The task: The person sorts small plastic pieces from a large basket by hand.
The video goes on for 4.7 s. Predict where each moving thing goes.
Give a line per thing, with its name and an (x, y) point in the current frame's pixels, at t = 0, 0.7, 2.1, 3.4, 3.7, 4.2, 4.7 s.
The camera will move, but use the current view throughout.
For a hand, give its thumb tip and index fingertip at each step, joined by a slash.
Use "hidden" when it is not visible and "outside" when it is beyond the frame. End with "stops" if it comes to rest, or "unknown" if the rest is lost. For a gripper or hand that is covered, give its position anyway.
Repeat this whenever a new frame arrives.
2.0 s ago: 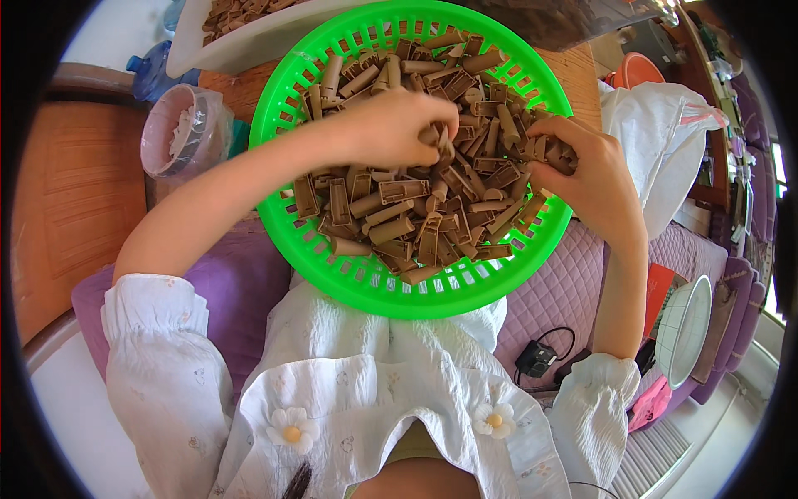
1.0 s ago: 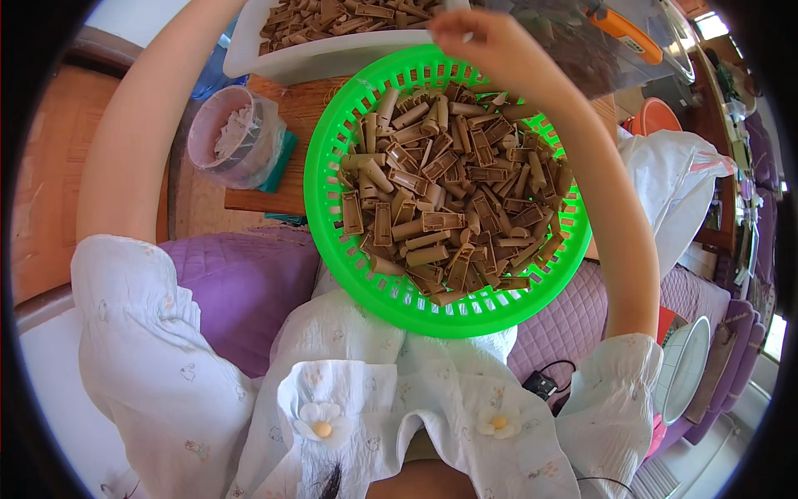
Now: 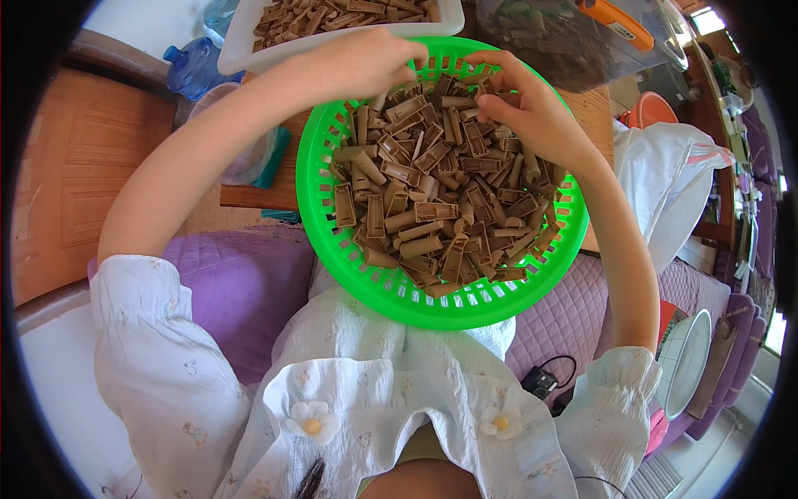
handful of brown plastic pieces: hidden hidden hidden (368, 98) (381, 106) (391, 82) (390, 115)
handful of brown plastic pieces: (493, 90) (400, 111) (405, 92) (567, 106) (538, 122) (471, 113) (468, 146)
left hand: (399, 82)/(416, 64) (391, 79)/(393, 63) (375, 102)/(382, 94) (375, 116)/(376, 105) (351, 128)/(379, 113) (396, 100)/(377, 87) (369, 141)/(384, 122)
right hand: (479, 99)/(471, 71) (415, 128)/(411, 118) (425, 117)/(416, 105) (546, 111)/(545, 95) (525, 104)/(520, 88) (445, 125)/(451, 107) (464, 156)/(458, 140)

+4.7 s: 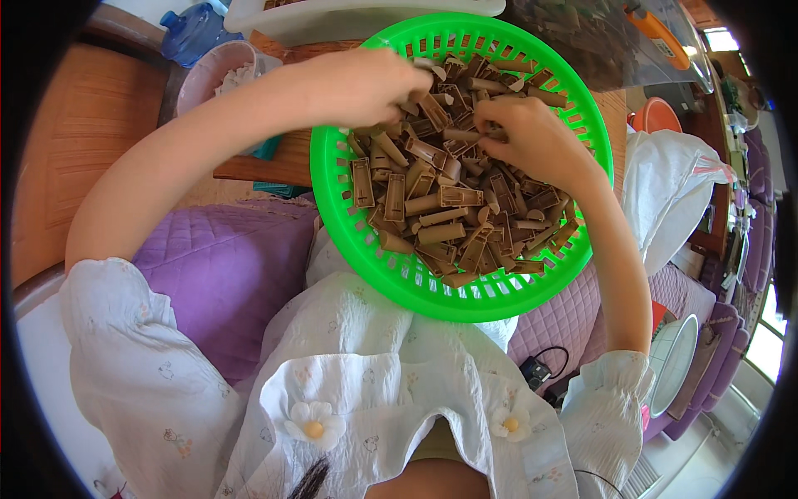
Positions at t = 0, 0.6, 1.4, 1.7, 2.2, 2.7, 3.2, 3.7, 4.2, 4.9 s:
handful of brown plastic pieces: (415, 90) (434, 110) hidden hidden hidden hidden hidden hidden hidden hidden
handful of brown plastic pieces: (494, 131) (576, 158) (518, 52) hidden hidden hidden hidden hidden hidden hidden
handful of brown plastic pieces: hidden hidden hidden hidden hidden hidden hidden (394, 94) (399, 97) (392, 131)
handful of brown plastic pieces: hidden hidden hidden hidden hidden (543, 158) (504, 174) (497, 154) (478, 176) (450, 208)
left hand: (390, 114)/(409, 96) (417, 126)/(437, 111) outside outside (362, 111)/(389, 102) (379, 146)/(403, 142) (369, 183)/(382, 167) (414, 104)/(431, 108) (392, 124)/(397, 127) (375, 133)/(387, 124)
right hand: (489, 141)/(484, 124) (561, 159)/(565, 148) (525, 6)/(486, 1) outside (460, 121)/(465, 98) (535, 162)/(533, 142) (495, 183)/(487, 169) (483, 161)/(478, 150) (408, 176)/(400, 167) (435, 223)/(441, 205)

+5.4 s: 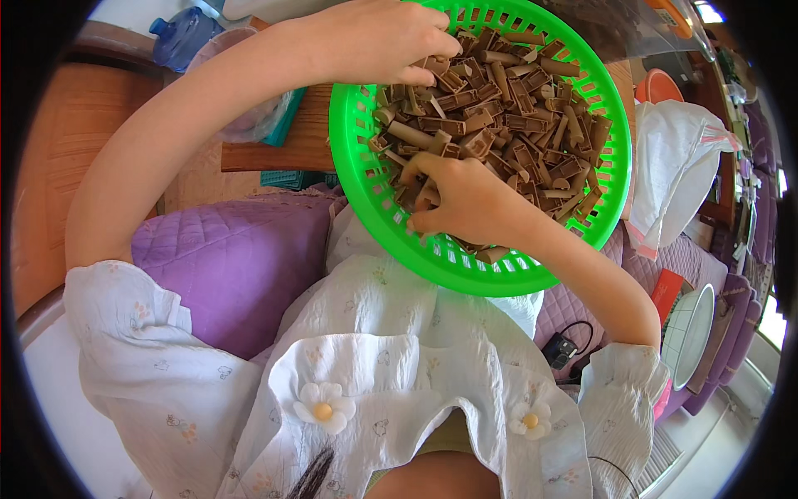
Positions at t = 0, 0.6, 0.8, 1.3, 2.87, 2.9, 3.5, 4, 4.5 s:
handful of brown plastic pieces: (433, 66) (438, 90) (440, 127) hidden (454, 87) (452, 87) (468, 117) (465, 129) (477, 102)
handful of brown plastic pieces: (426, 196) (460, 238) (521, 206) hidden hidden hidden (630, 207) (609, 196) (561, 193)
left hand: (423, 74)/(418, 49) (434, 99)/(434, 97) (428, 144)/(431, 143) (386, 153)/(392, 140) (462, 121)/(466, 96) (461, 122)/(464, 97) (460, 132)/(468, 117) (460, 146)/(465, 130) (479, 130)/(484, 113)
right hand: (420, 216)/(419, 181) (464, 260)/(442, 229) (509, 223)/(498, 188) (456, 209)/(455, 198) (480, 210)/(471, 192) (475, 210)/(466, 194) (633, 214)/(621, 167) (605, 200)/(595, 167) (561, 195)/(558, 184)

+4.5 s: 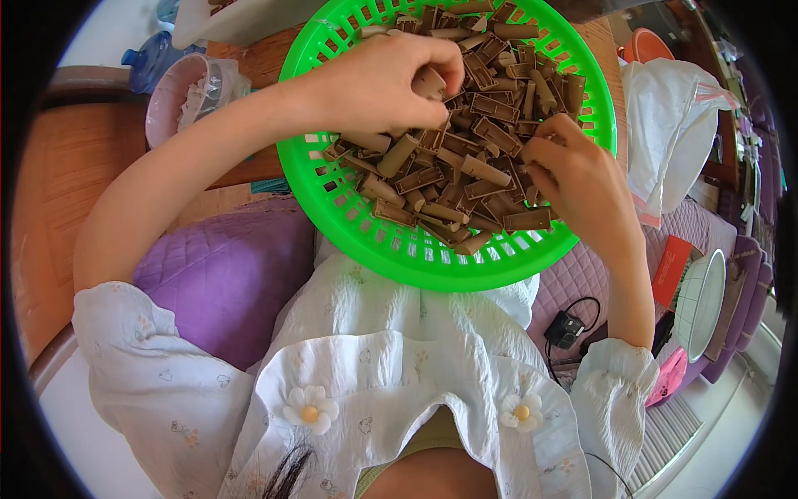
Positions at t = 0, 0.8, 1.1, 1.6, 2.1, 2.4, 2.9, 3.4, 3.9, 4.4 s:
white woven sack: (668, 125) (668, 125) (668, 125) (668, 125) (668, 125) (668, 125) (680, 138) (677, 146) stops
handful of brown plastic pieces: (429, 84) (510, 175) (504, 162) (398, 5) hidden hidden hidden hidden hidden hidden
handful of brown plastic pieces: (539, 168) hidden hidden outside hidden hidden hidden hidden hidden hidden
handful of brown plastic pieces: hidden hidden hidden hidden hidden hidden hidden (507, 197) (504, 178) (500, 156)
left hand: (435, 114)/(438, 95) (478, 195)/(491, 178) (484, 186)/(490, 163) (425, 20)/(426, 26) unknown
right hand: (539, 170)/(535, 159) (547, 224)/(542, 213) (540, 228)/(536, 220) outside unknown

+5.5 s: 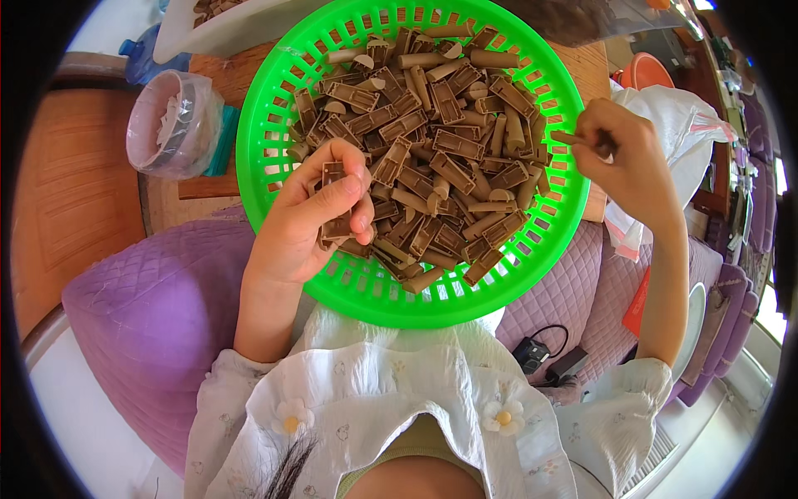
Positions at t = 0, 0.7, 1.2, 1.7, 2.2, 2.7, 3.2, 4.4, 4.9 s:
handful of brown plastic pieces: (335, 202) (322, 184) (320, 182) hidden hidden hidden hidden hidden hidden
handful of brown plastic pieces: (596, 143) (597, 115) (518, 84) hidden hidden hidden hidden hidden hidden
left hand: (358, 179)/(350, 172) (334, 153)/(330, 142) (341, 157)/(333, 141) outside (151, 12)/outside (284, 106)/(260, 58) (277, 108)/(258, 57) (288, 86)/(275, 37) (349, 89)/(376, 52)
right hand: (588, 146)/(580, 131) (580, 100)/(580, 66) (517, 93)/(517, 58) unknown

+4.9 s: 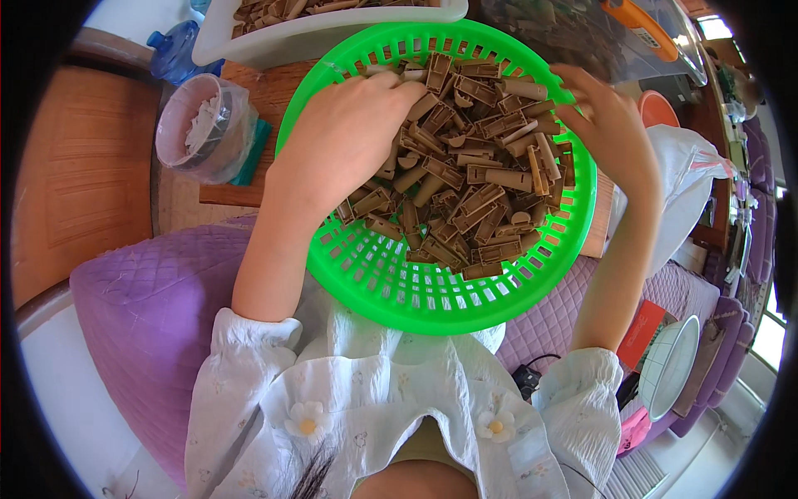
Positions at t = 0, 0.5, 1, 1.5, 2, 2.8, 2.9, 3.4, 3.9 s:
handful of brown plastic pieces: hidden hidden hidden (419, 112) (416, 102) (445, 141) (450, 147) (481, 160) (459, 152)
handful of brown plastic pieces: hidden hidden (605, 169) (608, 187) (586, 187) (554, 187) (580, 206) (607, 201) (563, 181)
left hand: (380, 121)/(408, 88) (423, 106)/(443, 90) (410, 116)/(429, 106) (409, 128)/(415, 109) (416, 110)/(413, 93) (451, 161)/(459, 132) (456, 170)/(463, 145) (456, 174)/(464, 150) (454, 165)/(453, 148)
right hand: (559, 107)/(557, 70) (583, 113)/(580, 83) (585, 136)/(568, 146) (584, 155)/(572, 151) (494, 194)/(489, 169) (527, 191)/(530, 186) (593, 168)/(572, 171) (630, 185)/(602, 152) (554, 191)/(575, 158)

